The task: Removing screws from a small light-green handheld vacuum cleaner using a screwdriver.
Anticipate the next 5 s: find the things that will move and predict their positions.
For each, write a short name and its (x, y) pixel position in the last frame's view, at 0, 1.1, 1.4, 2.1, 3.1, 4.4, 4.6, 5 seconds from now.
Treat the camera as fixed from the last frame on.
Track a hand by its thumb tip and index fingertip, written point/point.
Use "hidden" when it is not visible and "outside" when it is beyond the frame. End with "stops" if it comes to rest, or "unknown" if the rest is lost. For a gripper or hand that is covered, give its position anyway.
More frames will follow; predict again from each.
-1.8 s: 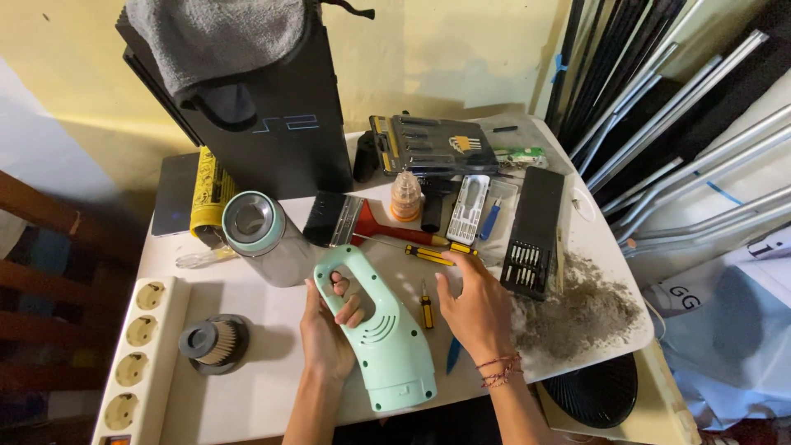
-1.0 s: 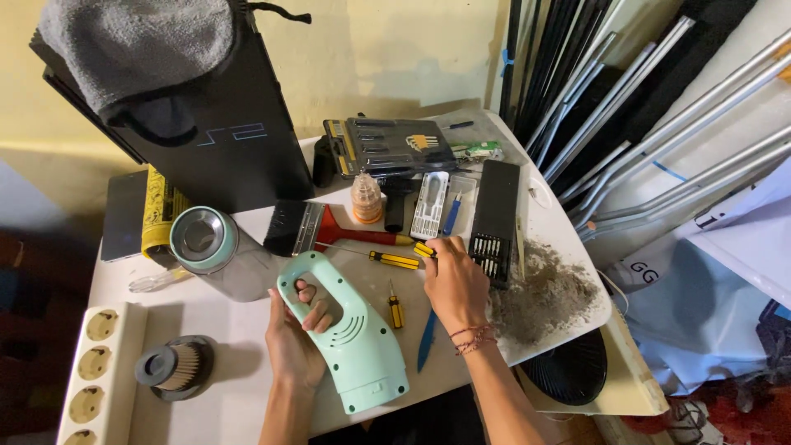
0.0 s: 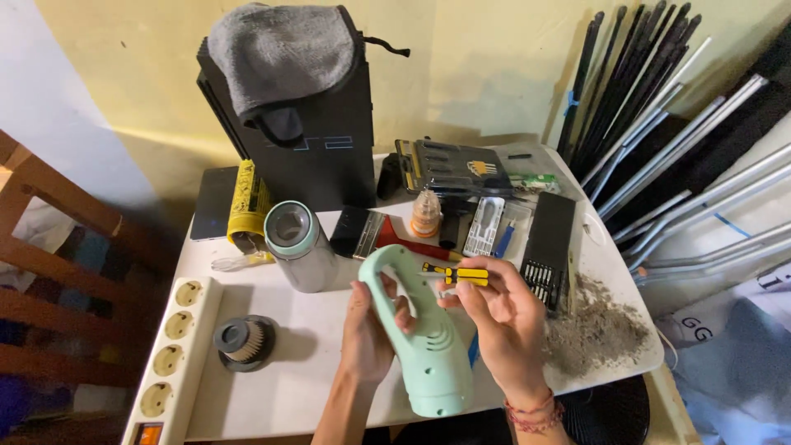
light-green handheld vacuum body: (420, 331) (389, 337) (391, 338) (390, 341) (390, 339) (418, 325) (421, 326) (424, 327)
short yellow-and-black screwdriver: (462, 276) (470, 306) (465, 313) hidden hidden hidden hidden hidden
long yellow-and-black screwdriver: (429, 267) (429, 267) (429, 267) (429, 267) (449, 265) (473, 312) (475, 316) (479, 325)
left hand: (349, 282)/(385, 284) (316, 292)/(342, 294) (318, 292)/(346, 295) (317, 295)/(344, 300) (319, 291)/(346, 297) (350, 263)/(389, 271) (355, 266)/(391, 277) (362, 266)/(398, 284)
right hand: (464, 287)/(461, 263) (461, 307)/(480, 308) (450, 310)/(467, 310) (432, 318)/(447, 317) (450, 276)/(454, 265) (483, 323)/(483, 302) (482, 330)/(485, 305) (486, 342)/(491, 309)

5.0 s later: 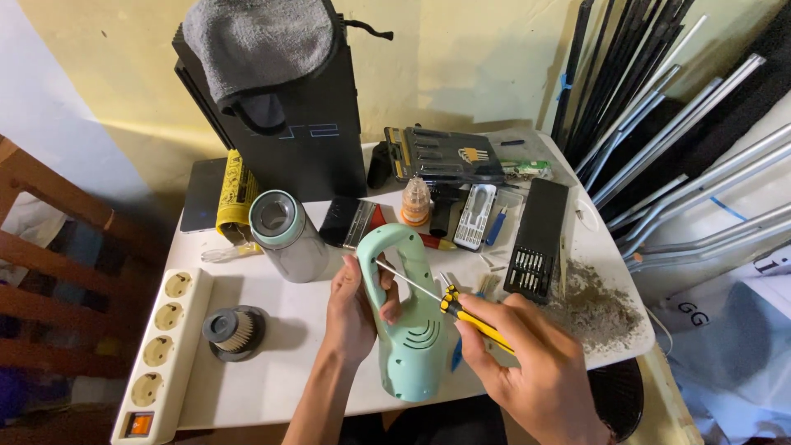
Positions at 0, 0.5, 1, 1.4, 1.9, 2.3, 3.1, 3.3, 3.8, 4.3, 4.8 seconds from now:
long yellow-and-black screwdriver: (459, 311) (465, 325) (458, 327) (450, 336) (444, 312) (454, 320) (455, 319) (453, 319) (450, 320) (447, 324) (446, 329)
right hand: (463, 329)/(467, 295) (471, 342)/(476, 309) (459, 344)/(467, 311) (448, 354)/(458, 322) (452, 351)/(441, 319) (447, 339)/(459, 310) (444, 330)/(460, 309) (443, 330)/(456, 305) (448, 341)/(440, 320) (450, 348)/(438, 328) (436, 345)/(440, 309)

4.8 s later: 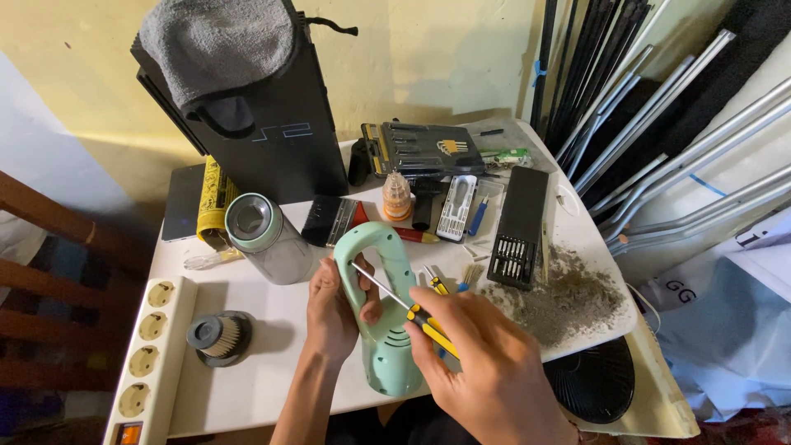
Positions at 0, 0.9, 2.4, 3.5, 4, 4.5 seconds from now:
light-green handheld vacuum body: (386, 313) (382, 307) (348, 275) (351, 269) (351, 293) (359, 301)
long yellow-and-black screwdriver: (423, 319) (430, 315) (484, 280) (479, 292) (446, 302) (446, 314)
left hand: (320, 258)/(361, 269) (320, 256)/(361, 267) (419, 285)/(407, 259) (403, 290)/(396, 256) (286, 259)/(316, 247) (268, 257)/(299, 251)
right hand: (414, 336)/(416, 300) (413, 321)/(422, 293) (475, 286)/(463, 287) (470, 295)/(460, 295) (422, 317)/(414, 296) (430, 352)/(418, 303)

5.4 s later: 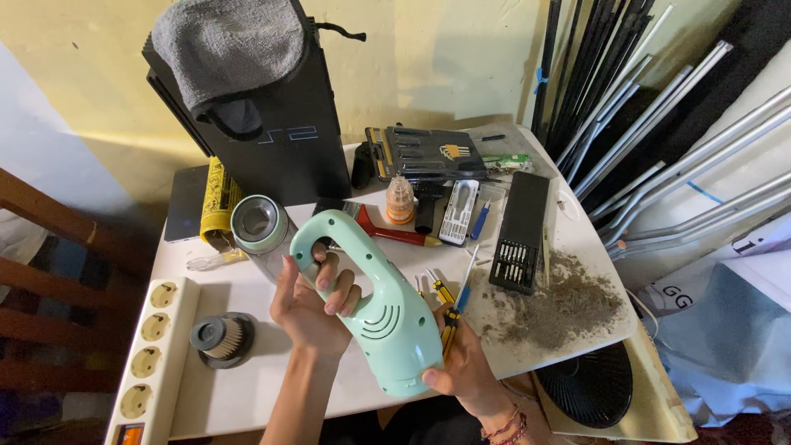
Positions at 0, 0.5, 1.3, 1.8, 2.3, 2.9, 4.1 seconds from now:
light-green handheld vacuum body: (374, 307) (379, 302) (380, 296) (386, 283) (398, 305) (403, 315) (388, 328)
long yellow-and-black screwdriver: (451, 319) (452, 317) (469, 314) (426, 282) (447, 282) (448, 288) (462, 286)
left hand: (281, 258)/(317, 263) (283, 254)/(321, 256) (275, 255)/(326, 259) (355, 264)/(378, 250) (383, 270)/(401, 274) (367, 266)/(398, 273) (386, 255)/(386, 236)
right hand: (425, 368)/(426, 318) (436, 360)/(430, 303) (426, 342)/(441, 311) (373, 300)/(409, 289) (392, 299)/(429, 293) (394, 298)/(432, 305) (424, 291)/(443, 299)

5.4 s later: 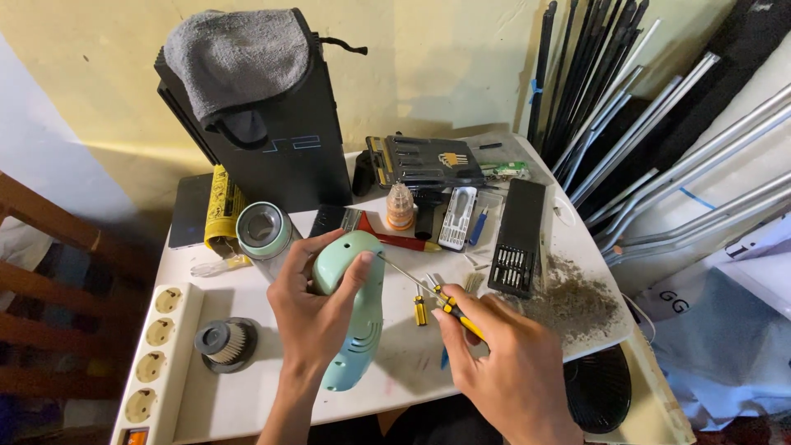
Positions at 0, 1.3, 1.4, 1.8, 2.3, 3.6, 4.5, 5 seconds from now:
light-green handheld vacuum body: (352, 307) (361, 307) (358, 312) (369, 319) (375, 327) (370, 325) stops
short yellow-and-black screwdriver: (439, 289) (427, 294) (436, 292) (426, 296) (420, 287) (416, 292) (407, 284) (415, 286)
long yellow-and-black screwdriver: (454, 310) (399, 334) stops
left hand: (366, 255)/(341, 235) (353, 265)/(331, 249) (342, 262)/(327, 252) (337, 244)/(336, 244) (360, 256)/(353, 251) (369, 266)/(353, 255) (355, 260)/(352, 255) (366, 265)/(351, 255)
right hand: (440, 317)/(448, 289) (418, 302)/(426, 297) (424, 293)/(434, 281) (405, 300)/(411, 271) (398, 289)/(411, 262) (394, 295)/(400, 270) (392, 292)/(404, 268) (403, 288)/(412, 265)

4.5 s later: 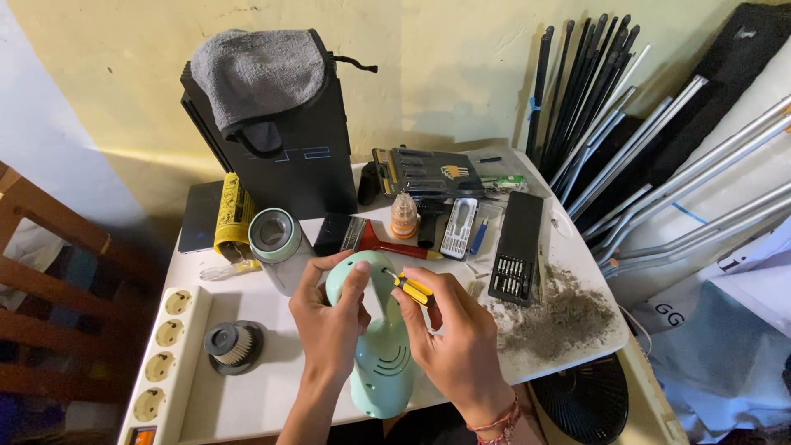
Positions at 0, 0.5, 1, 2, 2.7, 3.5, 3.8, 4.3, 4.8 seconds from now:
light-green handheld vacuum body: (374, 333) (372, 327) (373, 315) (371, 306) stops
short yellow-and-black screwdriver: (410, 287) (417, 289) (418, 286) (414, 277) (420, 280) (423, 280) (424, 282) (426, 276) (420, 282)
left hand: (361, 264)/(357, 260) (371, 269)/(355, 260) (373, 266)/(350, 254) (387, 262)/(358, 250) (389, 258)/(363, 246) (392, 257)/(363, 243) (393, 258)/(367, 246) (392, 258)/(364, 245) (388, 259)/(359, 246)
right hand: (395, 294)/(407, 272) (406, 291)/(415, 268) (400, 286)/(410, 279) (404, 282)/(403, 263) (412, 283)/(416, 268) (408, 280)/(415, 263) (409, 277)/(414, 258) (412, 274)/(418, 274) (404, 283)/(408, 273)

